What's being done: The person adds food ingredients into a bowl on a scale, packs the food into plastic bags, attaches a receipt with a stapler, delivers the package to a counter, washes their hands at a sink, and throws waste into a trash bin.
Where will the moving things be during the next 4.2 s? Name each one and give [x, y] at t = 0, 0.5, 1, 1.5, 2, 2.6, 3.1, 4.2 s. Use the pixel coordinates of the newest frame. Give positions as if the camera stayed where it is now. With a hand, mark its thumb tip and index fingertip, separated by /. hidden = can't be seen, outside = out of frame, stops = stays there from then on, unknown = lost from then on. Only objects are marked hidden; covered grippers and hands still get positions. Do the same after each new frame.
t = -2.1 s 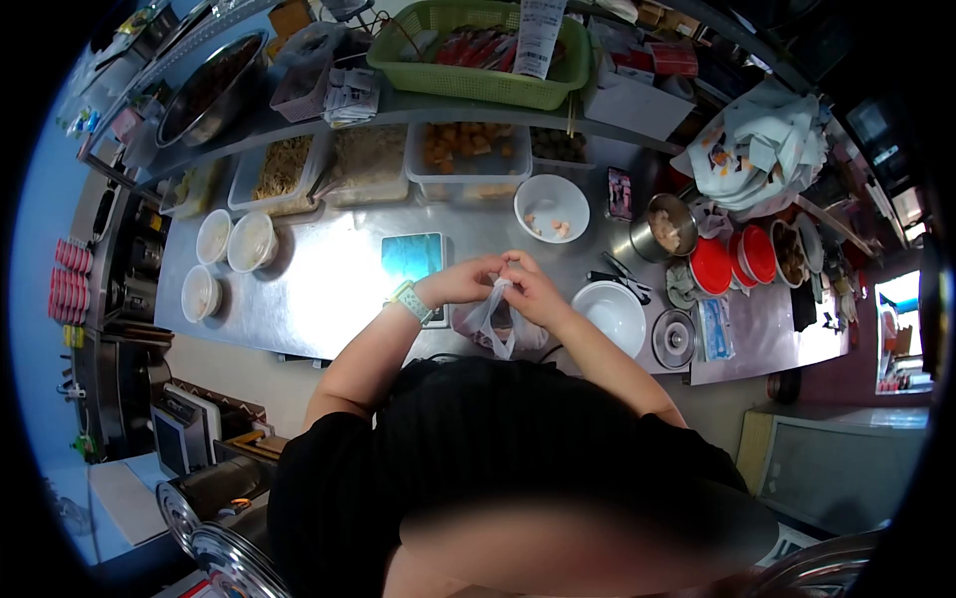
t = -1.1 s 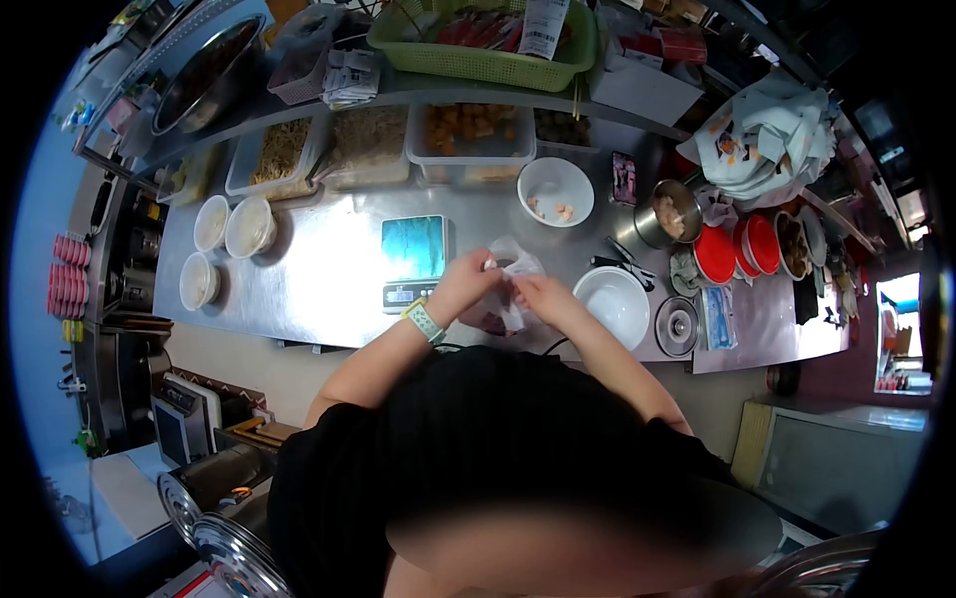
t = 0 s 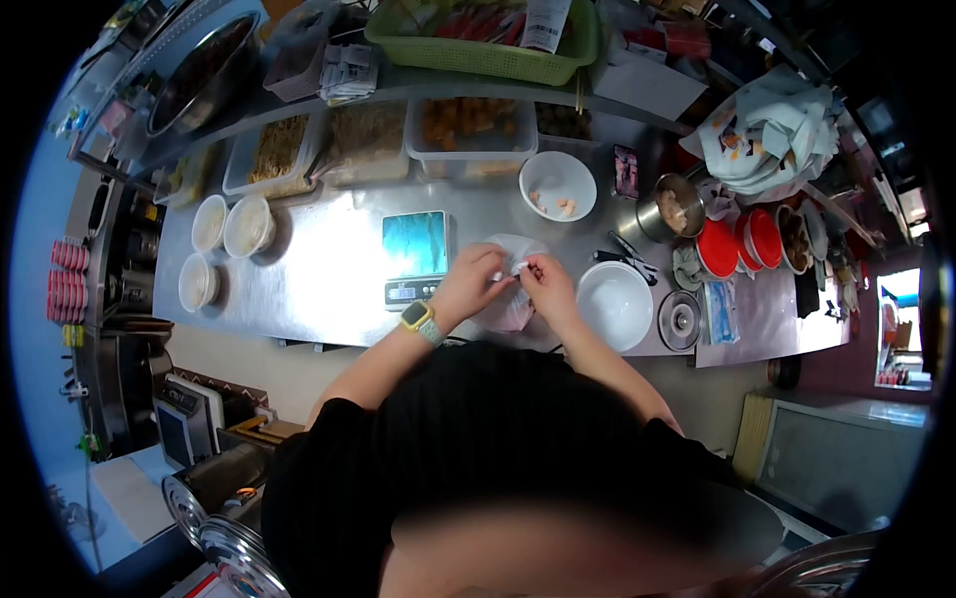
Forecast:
left hand: [505, 277]/[498, 266] [507, 262]/[492, 269] [505, 268]/[497, 267] [489, 291]/[475, 286] [482, 294]/[466, 293] [478, 275]/[475, 282] [480, 283]/[463, 251] [461, 301]/[461, 292]
right hand: [523, 274]/[525, 270] [513, 251]/[510, 250] [509, 272]/[509, 275] [530, 281]/[532, 290] [535, 283]/[533, 289] [540, 270]/[541, 286] [514, 286]/[499, 283] [517, 284]/[522, 283]

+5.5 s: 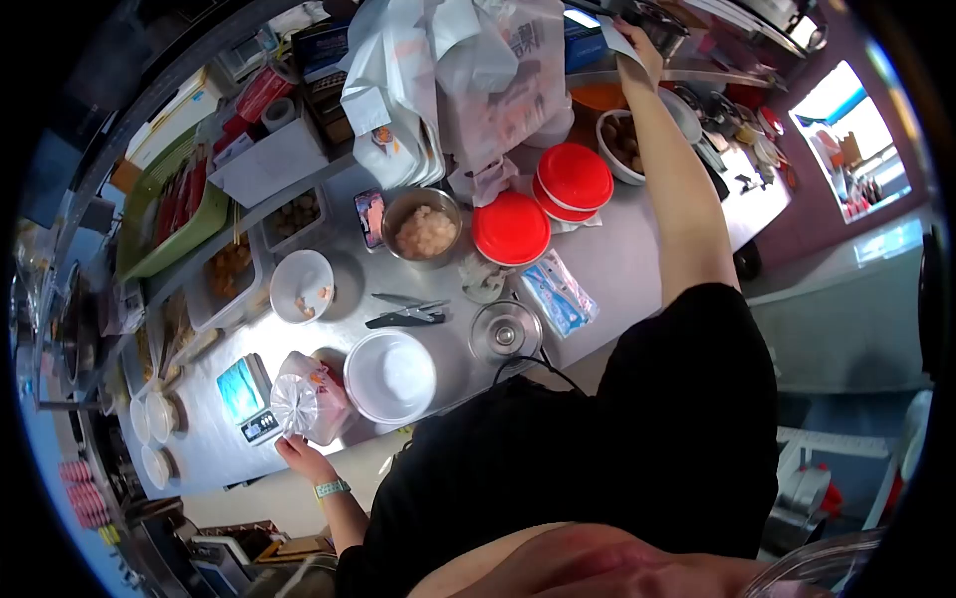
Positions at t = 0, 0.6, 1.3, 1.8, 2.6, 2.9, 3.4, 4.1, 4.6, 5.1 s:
translucent plastic takeout bag with food: [309, 398] [313, 396] [313, 404] [294, 420] [302, 410] [297, 418] [285, 427] [296, 431] [297, 421] [304, 418]
white paper receipt: [621, 42] [587, 19] [606, 150] [333, 449] [311, 447] [306, 454] [305, 459] [301, 465] [304, 462] [301, 454]
black stapler: [403, 318] [403, 318] [403, 318] [403, 318] [403, 318] [400, 299] [270, 437] [261, 430] [373, 279] [401, 302]
left hand: [289, 435]/[293, 434] [296, 442]/[295, 439] [289, 438]/[290, 436] [276, 449]/[272, 441] [293, 446]/[291, 442] [292, 449]/[290, 445] [290, 452]/[289, 447] [289, 454]/[287, 448] [291, 422]/[282, 407] [288, 418]/[282, 402]
right hand: [614, 35]/[613, 25] [590, 28]/[581, 18] [540, 188]/[535, 185] [337, 455]/[345, 454] [406, 318]/[395, 297] [405, 317]/[390, 280] [262, 450]/[249, 423] [256, 445]/[247, 425] [355, 301]/[355, 272] [386, 313]/[390, 278]

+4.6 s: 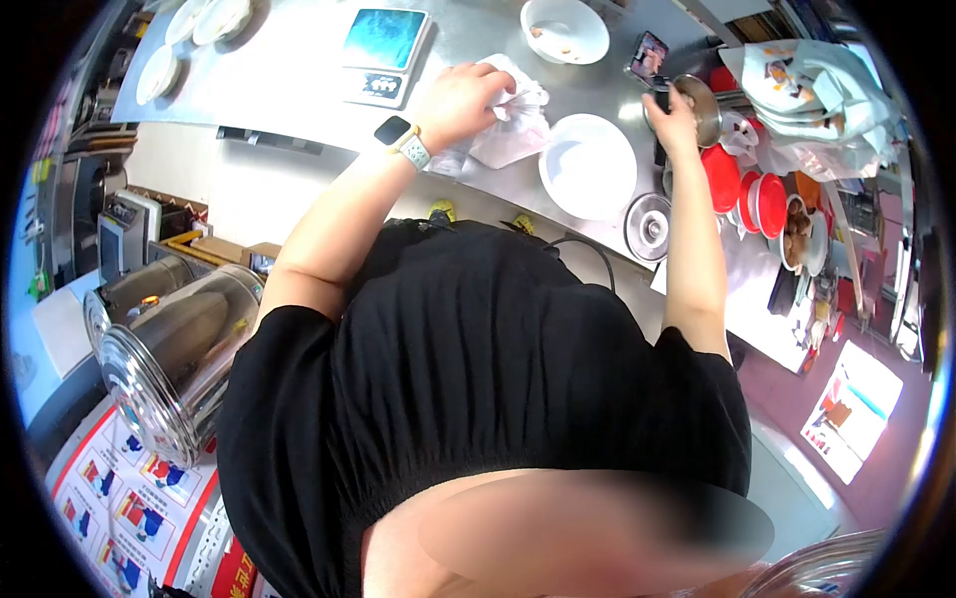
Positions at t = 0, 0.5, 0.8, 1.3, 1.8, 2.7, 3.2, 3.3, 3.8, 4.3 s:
translucent plastic takeout bag with food: [505, 114] [518, 119] [539, 125] [753, 303] [785, 417] [822, 422] [842, 404] [844, 398] [843, 370] [836, 359]
white paper receipt: [453, 157] [470, 146] [490, 126] [726, 337] [771, 427] [813, 425] [830, 416] [836, 410] [837, 379] [830, 368]
black stapler: [660, 102] [623, 128] [636, 156] stops
left hand: [493, 108]/[509, 87] [503, 102]/[510, 84] [527, 64]/[521, 54] [806, 278]/[814, 278] [807, 403]/[811, 401] [837, 413]/[840, 413] [857, 404]/[859, 403] [860, 396]/[861, 395] [856, 368]/[857, 368] [845, 361]/[843, 361]
right hand: [644, 98]/[658, 83] [619, 124]/[640, 108] [708, 243]/[708, 231] [684, 404]/[686, 397] [691, 430]/[690, 424] [693, 453]/[688, 450] [737, 452]/[732, 449] [750, 444]/[745, 441] [789, 414]/[786, 409] [792, 408]/[788, 404]

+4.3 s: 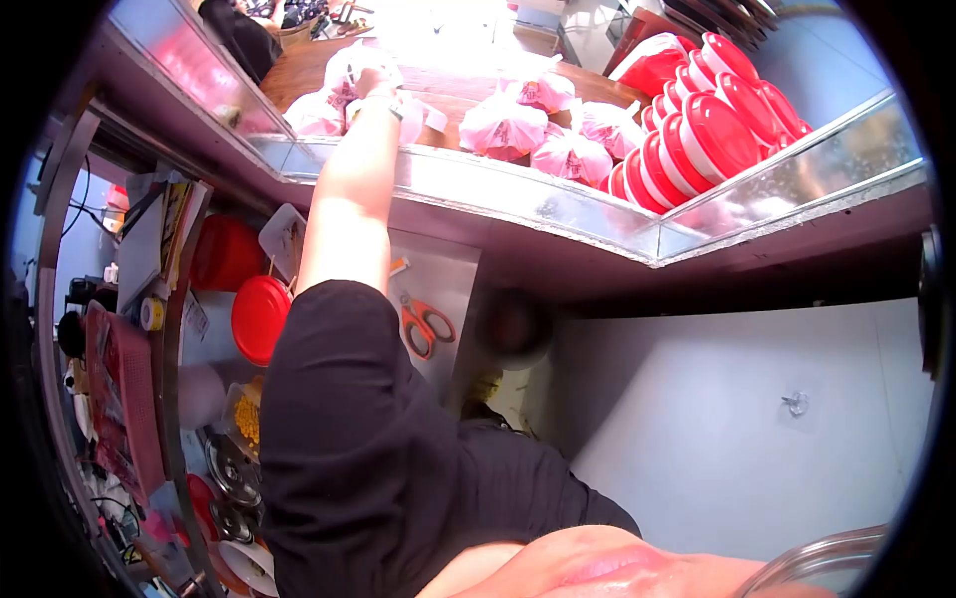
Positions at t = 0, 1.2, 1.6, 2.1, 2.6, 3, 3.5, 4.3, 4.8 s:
left hand: [375, 65]/[383, 64] outside unknown
right hand: [589, 256]/[579, 254] outside outside outside outside outside outside outside outside

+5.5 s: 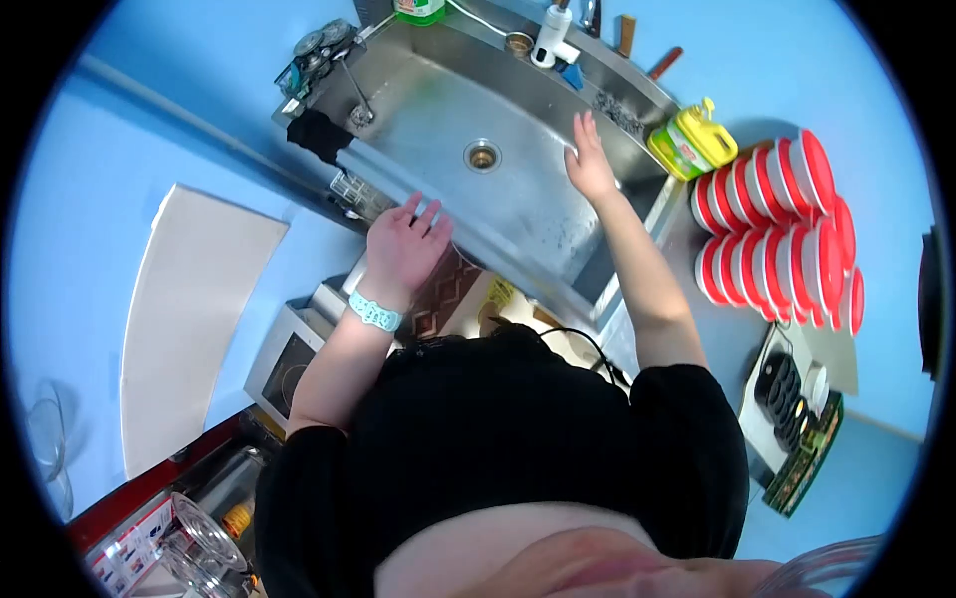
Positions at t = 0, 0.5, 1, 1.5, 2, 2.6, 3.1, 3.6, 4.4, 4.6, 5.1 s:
left hand: [408, 207]/[423, 195] [508, 85]/[519, 84] [550, 65]/[553, 74] [551, 87]/[553, 94] [544, 78]/[555, 80] [553, 111]/[557, 101] [516, 135]/[515, 124] [567, 136]/[575, 123] [637, 496]/[642, 492] outside outside
right hand: [568, 149]/[577, 116] [546, 78]/[542, 75] [557, 76]/[542, 76] [554, 88]/[542, 85] [563, 78]/[555, 72] [552, 91]/[545, 96] [575, 74]/[567, 81] [574, 88]/[568, 98] [616, 580]/[613, 575] outside [499, 594]/[501, 592]

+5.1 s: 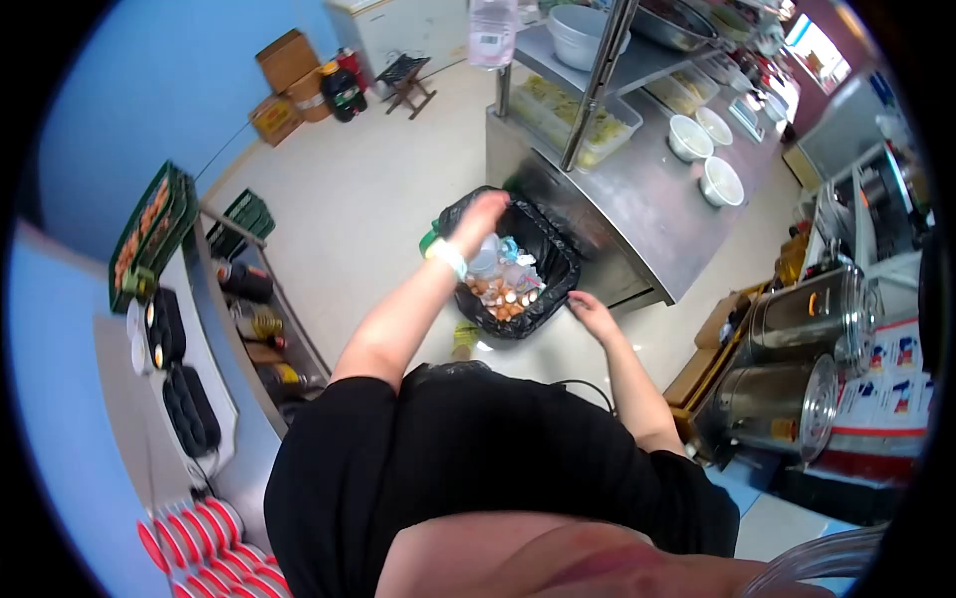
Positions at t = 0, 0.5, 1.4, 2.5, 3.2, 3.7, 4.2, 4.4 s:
white paper towel: hidden [492, 78] [539, 181] [506, 163] [504, 177] [485, 248] hidden hidden
left hand: [501, 205]/[507, 199] [497, 62]/[499, 63] [524, 183]/[524, 182] [509, 144]/[534, 149] [507, 188]/[503, 194] [487, 247]/[485, 240] [544, 261]/[538, 268] [633, 297]/[630, 303]
right hand: [571, 306]/[566, 294] [581, 300]/[576, 294] [581, 217]/[577, 219] [517, 178]/[509, 158] [507, 185]/[503, 172] [828, 244]/[844, 193] [864, 438]/[879, 407] [863, 476]/[875, 450]

